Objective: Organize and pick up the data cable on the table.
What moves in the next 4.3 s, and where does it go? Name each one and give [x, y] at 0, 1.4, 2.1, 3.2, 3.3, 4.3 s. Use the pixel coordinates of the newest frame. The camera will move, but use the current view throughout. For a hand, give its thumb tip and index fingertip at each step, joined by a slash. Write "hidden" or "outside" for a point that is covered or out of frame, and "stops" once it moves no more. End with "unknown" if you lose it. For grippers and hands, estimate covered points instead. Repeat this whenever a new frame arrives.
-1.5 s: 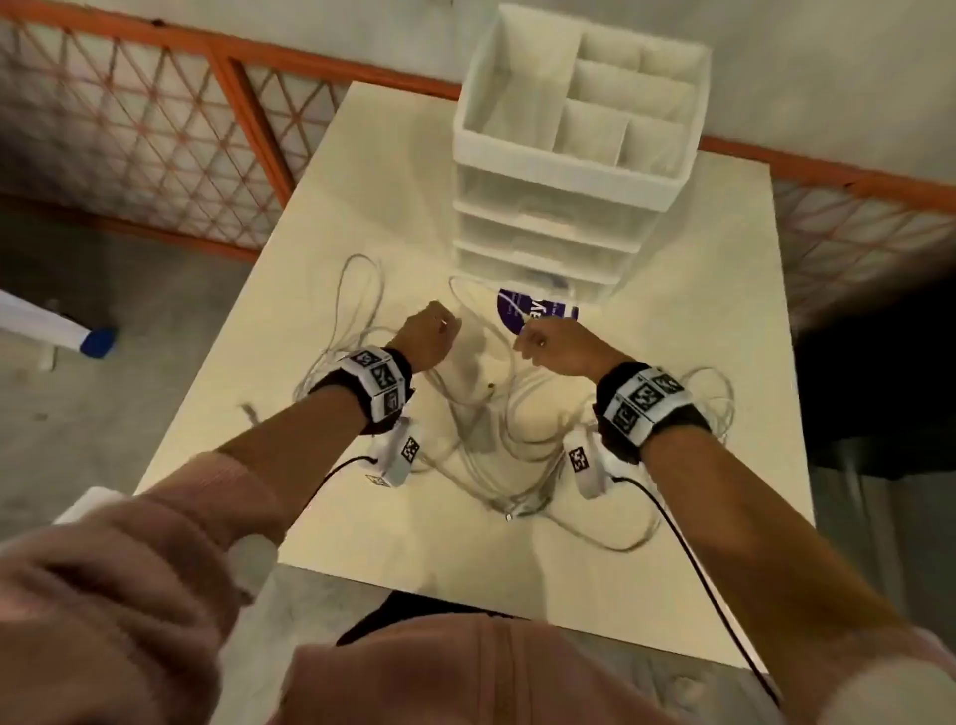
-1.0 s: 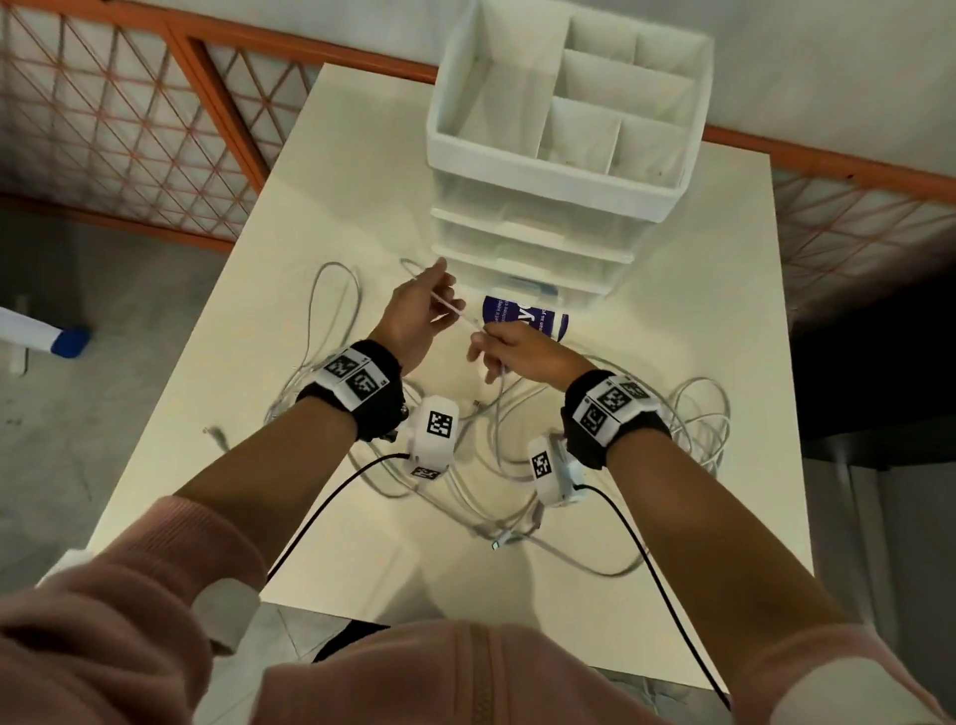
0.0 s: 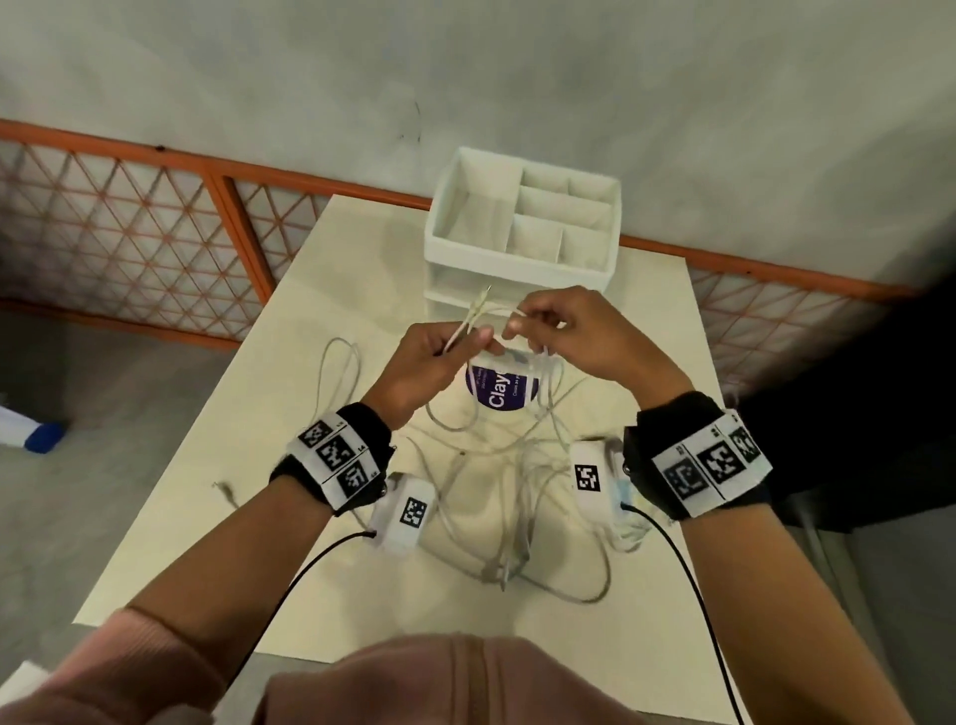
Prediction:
bunch of white data cables: [493, 433] [508, 452] [476, 462] [478, 469] [479, 467] [502, 465]
left hand: [489, 328]/[499, 348] [432, 267]/[426, 308] [409, 350]/[391, 363] [431, 387]/[414, 398] [437, 391]/[425, 401] [521, 283]/[526, 336]
right hand: [509, 320]/[511, 337] [567, 439]/[559, 457] [540, 383]/[544, 374] [511, 563]/[502, 548] [494, 542]/[493, 533] [454, 437]/[445, 428]

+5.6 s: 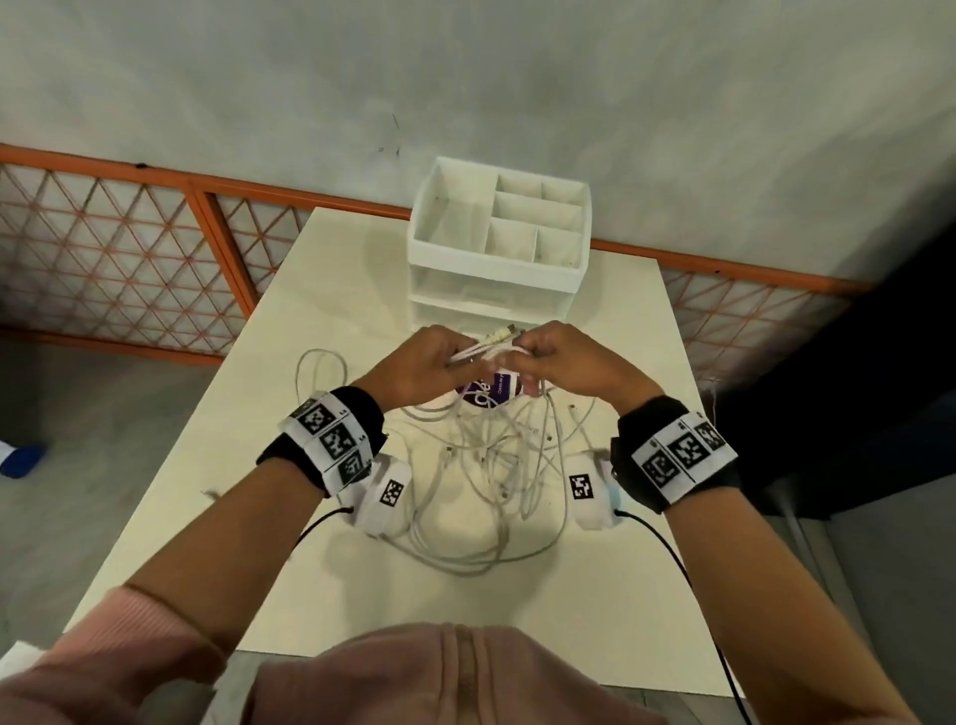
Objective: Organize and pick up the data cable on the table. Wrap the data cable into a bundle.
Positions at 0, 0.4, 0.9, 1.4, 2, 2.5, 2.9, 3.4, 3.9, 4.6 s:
bunch of white data cables: [490, 441] [492, 434] [496, 428] [496, 441] [492, 433] [504, 412] [499, 426] [516, 428] [508, 430] [497, 434]
left hand: [497, 367]/[486, 380] [415, 246]/[417, 273] [458, 263]/[447, 238] [475, 285]/[501, 296] [412, 219]/[420, 263] [364, 313]/[362, 341] [418, 272]/[415, 251] [504, 327]/[499, 364] [496, 282]/[490, 324] [414, 264]/[417, 295]
right hand: [495, 359]/[514, 385] [535, 383]/[543, 402] [537, 304]/[530, 332] [526, 364]/[520, 382] [536, 391]/[537, 406] [559, 290]/[558, 284] [516, 354]/[515, 346] [520, 345]/[522, 348] [530, 398]/[537, 405] [580, 350]/[587, 347]

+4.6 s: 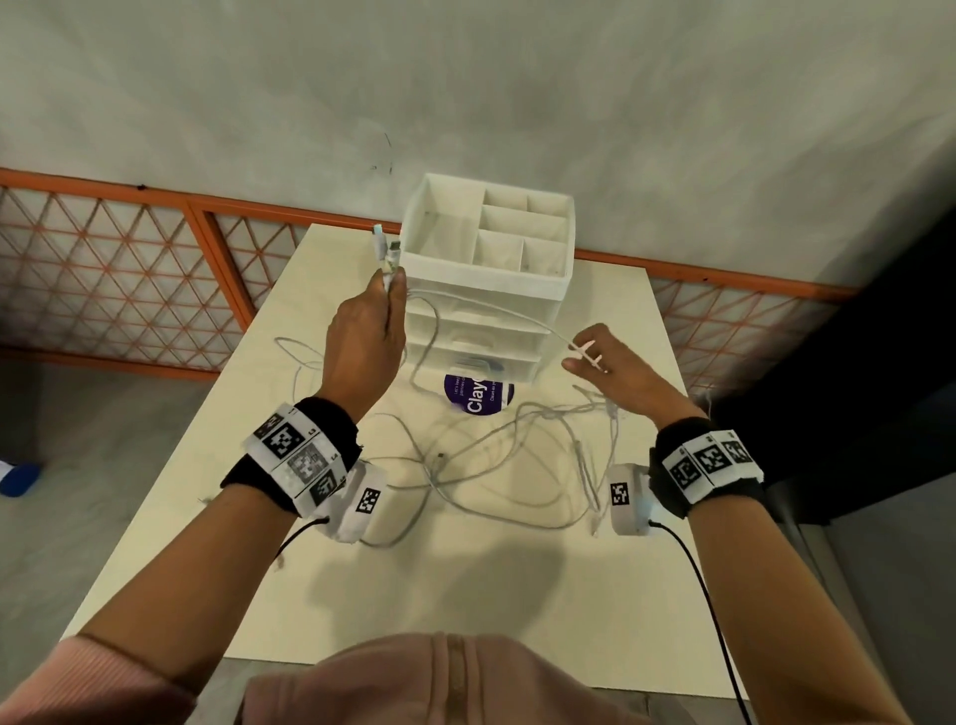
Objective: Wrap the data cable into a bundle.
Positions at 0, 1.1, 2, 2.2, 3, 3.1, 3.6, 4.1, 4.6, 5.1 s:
bunch of white data cables: [485, 437] [458, 452] [427, 487] [424, 488] [416, 491] [425, 481] [437, 475] [443, 483] [441, 486] [429, 482]
left hand: [400, 273]/[404, 303] [434, 302]/[419, 335] [402, 524]/[373, 556] [417, 534]/[401, 571] [411, 429]/[400, 432] [415, 420]/[407, 441] [407, 396]/[403, 424] [434, 380]/[430, 410] [424, 348]/[442, 385] [388, 291]/[406, 332]
right hand: [566, 355]/[573, 352] [538, 410]/[538, 348] [466, 525]/[488, 552] [469, 529]/[466, 524] [413, 427]/[413, 426] [414, 413]/[415, 413] [455, 382]/[444, 369] [442, 315]/[441, 305] [446, 328]/[453, 322] [393, 429]/[371, 401]

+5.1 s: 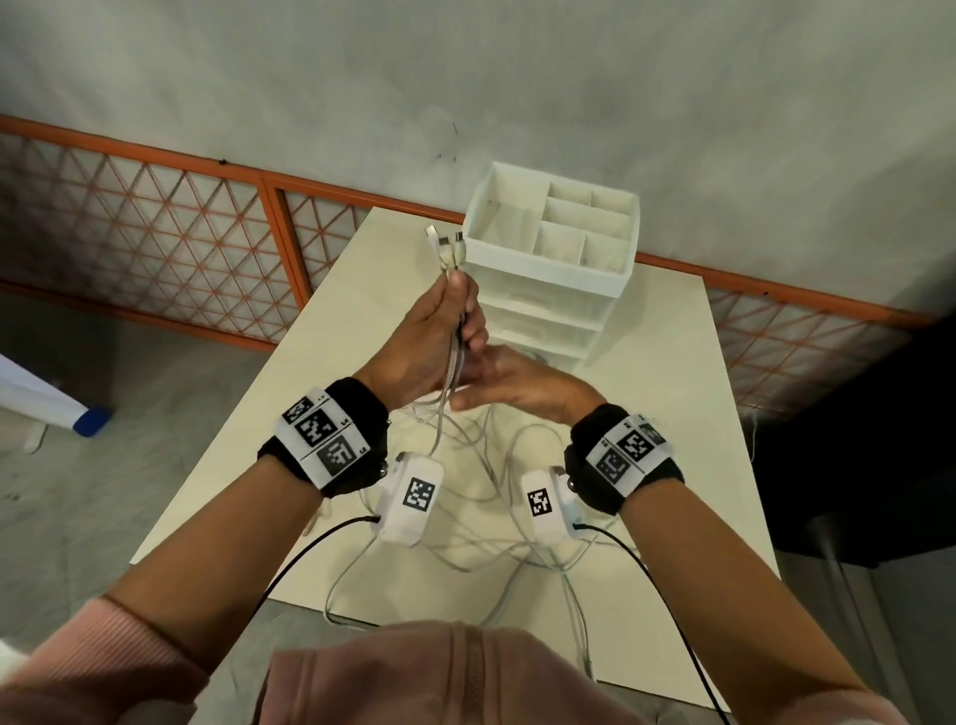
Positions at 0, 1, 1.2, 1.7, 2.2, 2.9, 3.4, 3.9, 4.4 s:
bunch of white data cables: [478, 456] [493, 449] [492, 447] [488, 447] [484, 448] [476, 456] [466, 483] [421, 489] [455, 470]
left hand: [458, 269]/[472, 310] [495, 314]/[488, 324] [437, 259]/[445, 284] [389, 300]/[366, 296] [440, 281]/[437, 315] [396, 307]/[379, 373] [394, 460]/[371, 486] [378, 404]/[357, 432] [417, 338]/[414, 373]
right hand: [447, 403]/[429, 374] [521, 266]/[504, 268] [526, 336]/[532, 343] [578, 275]/[570, 284] [493, 325]/[504, 326] [576, 325]/[559, 352] [567, 517]/[585, 510] [432, 476]/[431, 457] [422, 392]/[427, 386]

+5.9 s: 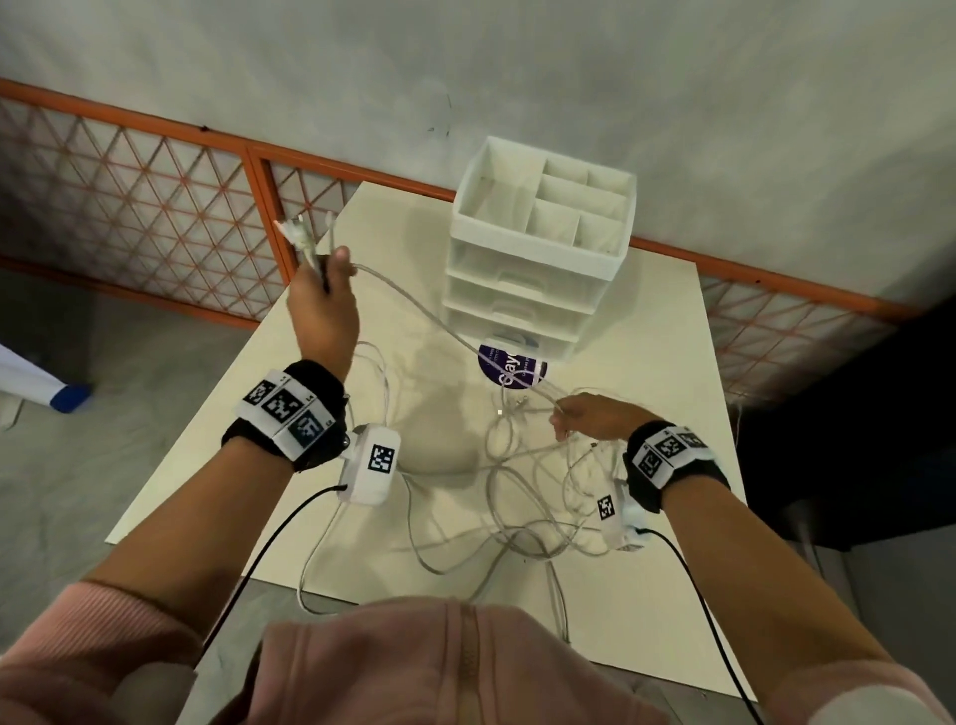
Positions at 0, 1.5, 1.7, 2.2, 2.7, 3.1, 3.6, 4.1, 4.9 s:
bunch of white data cables: [493, 456] [476, 472] [462, 476] [471, 467] [492, 459] [503, 455] [502, 456] [507, 443] [510, 437]
left hand: [339, 247]/[354, 271] [453, 414]/[408, 408] [447, 378]/[410, 385] [465, 325]/[453, 350] [399, 269]/[402, 298] [514, 316]/[509, 335] [420, 283]/[407, 294] [508, 292]/[496, 280] [455, 251]/[456, 262]
right hand: [551, 420]/[559, 438] [533, 438]/[521, 441] [473, 455]/[481, 434] [460, 373]/[456, 372] [562, 362]/[577, 393] [532, 291]/[531, 323] [593, 334]/[594, 348] [524, 322]/[523, 343] [573, 367]/[582, 389]

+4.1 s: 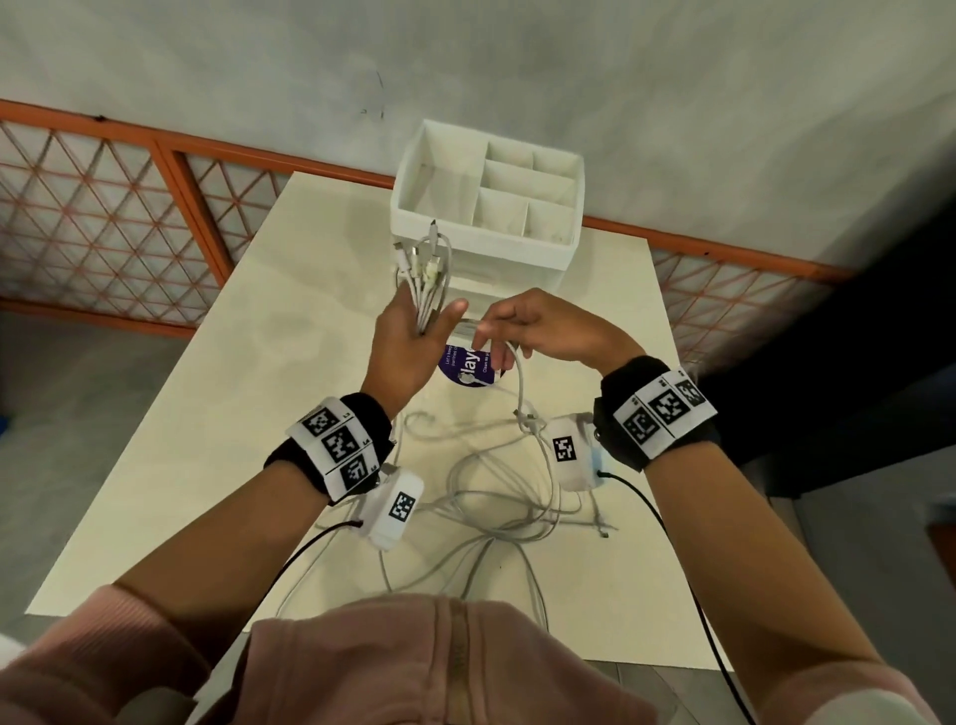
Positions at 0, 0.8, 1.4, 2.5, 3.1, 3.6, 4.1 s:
bunch of white data cables: [471, 456] [473, 447] [470, 452] [414, 449] [440, 442] [442, 441] [448, 443]
left hand: [458, 295]/[444, 282] [394, 255]/[397, 266] [356, 288]/[350, 306] [396, 295]/[408, 298] [421, 277]/[429, 310] [436, 277]/[452, 313] [462, 300]/[457, 322]
right hand: [477, 326]/[479, 348] [534, 366]/[544, 386] [635, 246]/[628, 266] [415, 298]/[402, 264] [438, 248]/[421, 240] [437, 233]/[424, 256] [430, 259]/[412, 244]

